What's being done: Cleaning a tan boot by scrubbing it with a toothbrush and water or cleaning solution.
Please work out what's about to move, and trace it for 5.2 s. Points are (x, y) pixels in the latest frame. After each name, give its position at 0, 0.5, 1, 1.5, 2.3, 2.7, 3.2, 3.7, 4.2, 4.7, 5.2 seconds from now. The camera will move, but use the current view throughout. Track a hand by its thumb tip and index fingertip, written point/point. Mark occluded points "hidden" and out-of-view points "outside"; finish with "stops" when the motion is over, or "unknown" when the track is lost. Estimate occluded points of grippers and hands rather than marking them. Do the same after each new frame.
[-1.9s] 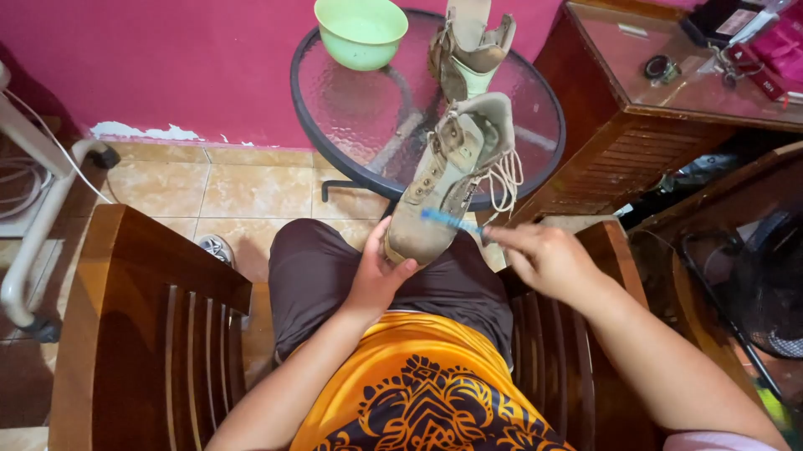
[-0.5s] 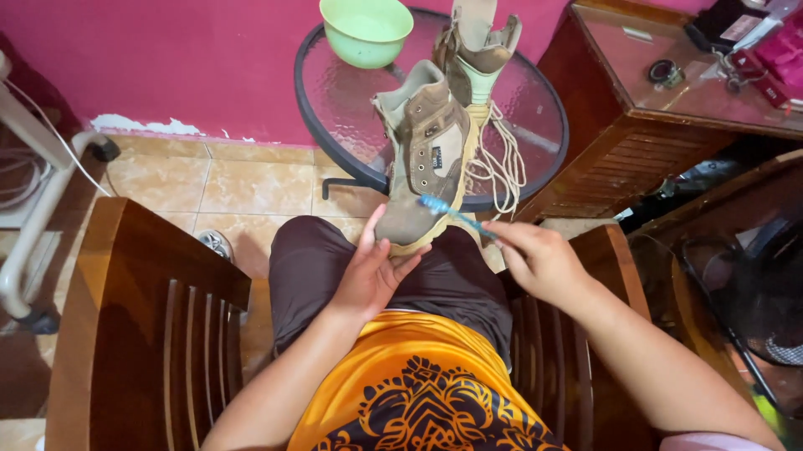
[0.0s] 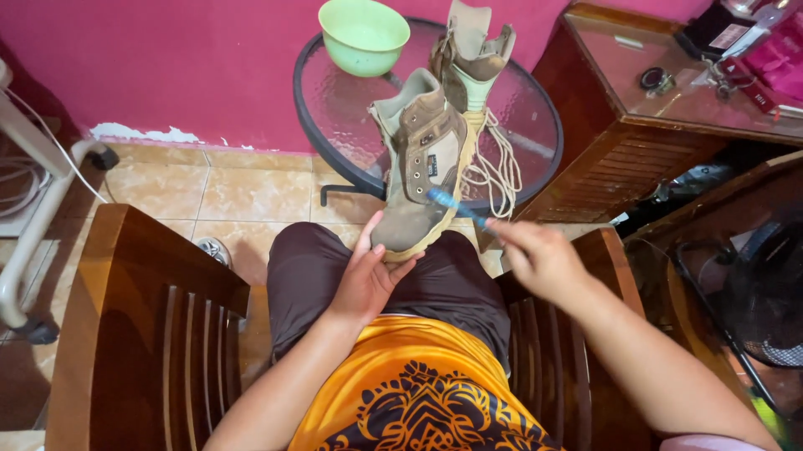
tan boot: (422, 167) (422, 177) (423, 179) (421, 180) (423, 179) (425, 179) (433, 183) (435, 191) stops
blue toothbrush: (463, 210) (471, 205) (491, 191) (467, 203) (506, 175) (490, 177) (445, 220) (455, 199) (472, 171) (498, 160) (504, 159)
left hand: (381, 246)/(374, 211) (381, 245)/(369, 217) (370, 239)/(369, 227) (360, 239)/(368, 233) (358, 239)/(366, 232) (371, 238)/(373, 228) (382, 246)/(373, 227) (376, 251)/(372, 234) (382, 252)/(376, 232) (369, 247)/(370, 240) (374, 249)/(374, 239)
right hand: (505, 241)/(485, 228) (505, 232)/(491, 216) (516, 224)/(504, 206) (490, 236)/(479, 216) (521, 210)/(511, 189) (525, 217)/(510, 199) (487, 248)/(470, 235) (508, 228)/(486, 213) (504, 208)/(494, 189) (521, 199)/(513, 178) (521, 198)/(513, 176)

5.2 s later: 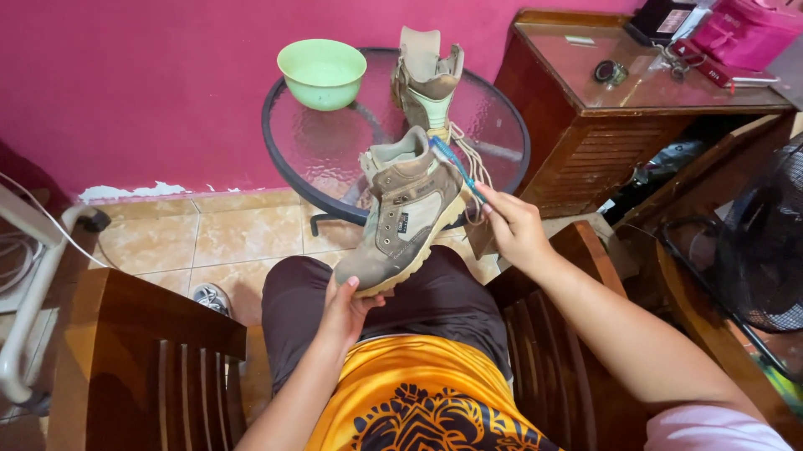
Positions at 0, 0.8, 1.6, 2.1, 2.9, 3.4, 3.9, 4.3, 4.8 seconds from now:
blue toothbrush: (463, 172) (466, 177) (479, 181) (456, 185) (469, 195) (429, 247) (421, 257) (419, 256) (406, 274)
left hand: (355, 276)/(354, 266) (362, 280)/(358, 261) (346, 273)/(354, 270) (348, 272)/(355, 269) (350, 265)/(370, 266) (357, 266)/(352, 243) (351, 270)/(362, 247) (370, 279)/(363, 248) (394, 287)/(369, 246)
right hand: (486, 206)/(474, 187) (489, 210)/(476, 189) (498, 214)/(487, 192) (488, 219)/(475, 201) (505, 225)/(489, 210) (479, 270)/(457, 262) (473, 272)/(451, 266) (472, 277)/(447, 267) (461, 293)/(442, 283)

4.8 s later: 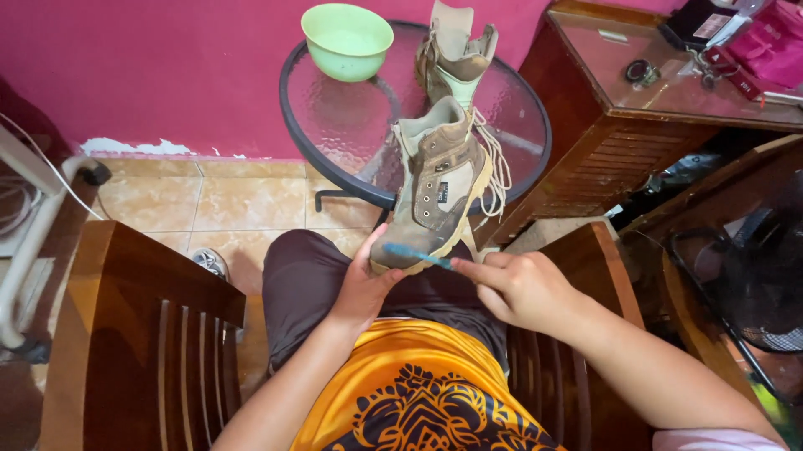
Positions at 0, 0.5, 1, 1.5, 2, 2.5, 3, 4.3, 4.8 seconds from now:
tan boot: (435, 187) (438, 190) (448, 201) (447, 202) (449, 203) (441, 192) (439, 190) (429, 180) (426, 180)
blue toothbrush: (423, 257) (417, 265) (433, 239) (426, 243) (436, 233) (440, 243) (430, 250) (454, 222) (482, 194)
left hand: (405, 269)/(382, 224) (410, 272)/(384, 224) (412, 272)/(385, 218) (414, 277)/(387, 220) (416, 280)/(388, 224) (406, 266)/(379, 223) (403, 266)/(378, 222) (380, 250)/(373, 222) (369, 247)/(368, 222)
right hand: (477, 281)/(459, 270) (473, 284)/(453, 275) (481, 261)/(466, 258) (484, 269)/(464, 261) (480, 256)/(465, 250) (487, 269)/(469, 262) (478, 276)/(461, 265) (503, 248)/(487, 238) (521, 223)/(507, 208)

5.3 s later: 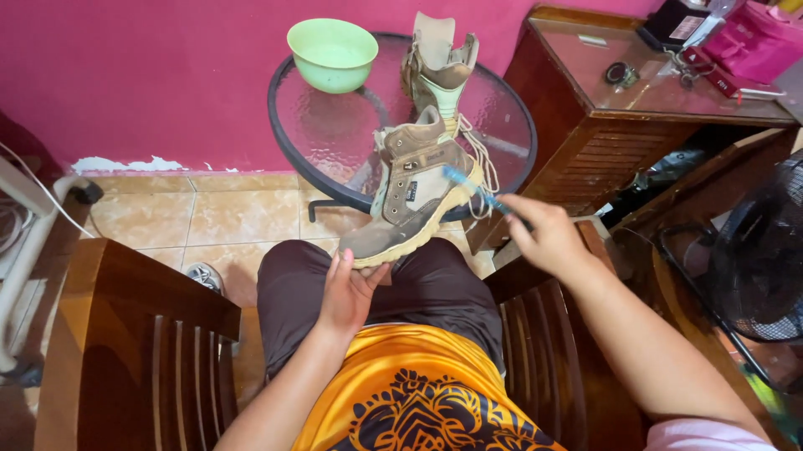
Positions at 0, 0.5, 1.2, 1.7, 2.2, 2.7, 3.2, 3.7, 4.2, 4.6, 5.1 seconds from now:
blue toothbrush: (478, 190) (484, 190) (471, 198) (474, 205) (480, 199) (486, 188) (498, 174) (461, 192) (478, 176) (457, 199) (493, 183)
right hand: (510, 219)/(496, 203) (512, 218)/(500, 200) (507, 226)/(491, 209) (511, 225)/(496, 211) (515, 220)/(500, 205) (517, 210)/(504, 196) (523, 201)/(512, 182) (508, 220)/(489, 205) (517, 213)/(501, 194) (501, 219)/(483, 208) (524, 206)/(512, 189)

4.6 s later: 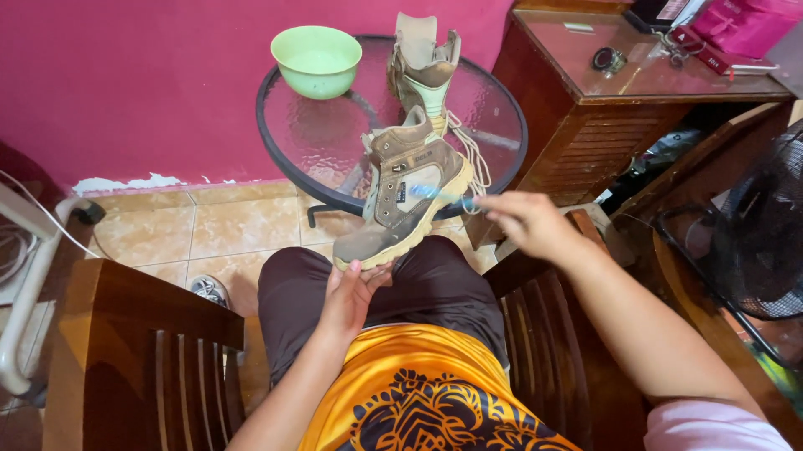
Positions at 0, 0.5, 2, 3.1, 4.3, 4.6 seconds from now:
blue toothbrush: (447, 197) (482, 179) (443, 164) (477, 162) (505, 173) (499, 178)
right hand: (492, 215)/(473, 204) (515, 200)/(502, 183) (486, 195)/(472, 184) (498, 189)/(490, 174) (537, 196)/(527, 186) (531, 200)/(521, 189)

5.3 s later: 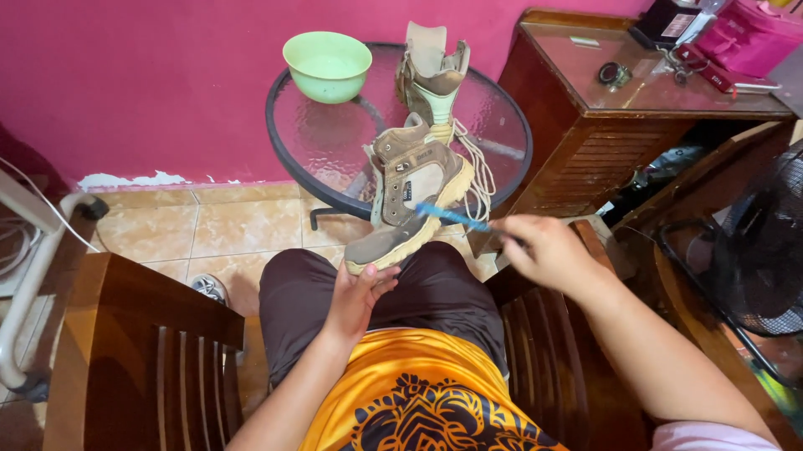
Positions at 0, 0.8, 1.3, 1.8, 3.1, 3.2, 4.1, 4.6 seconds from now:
tan boot: (412, 193) (410, 193) (411, 194) (413, 197) (430, 204) (430, 205) (438, 216) (442, 221)
blue toothbrush: (459, 219) (439, 248) (417, 266) (452, 233) (438, 242) (437, 246) (413, 273) (423, 250)
left hand: (371, 264)/(363, 245) (377, 267)/(365, 250) (379, 267)/(367, 250) (376, 266)/(365, 250) (410, 284)/(377, 246) (410, 285)/(375, 246) (414, 296)/(373, 242) (418, 302)/(380, 247)
right hand: (505, 241)/(493, 234) (482, 260)/(475, 261) (463, 278)/(460, 280) (490, 244)/(484, 243) (480, 259)/(481, 263) (477, 265)/(479, 268) (463, 284)/(455, 284) (468, 267)/(460, 265)

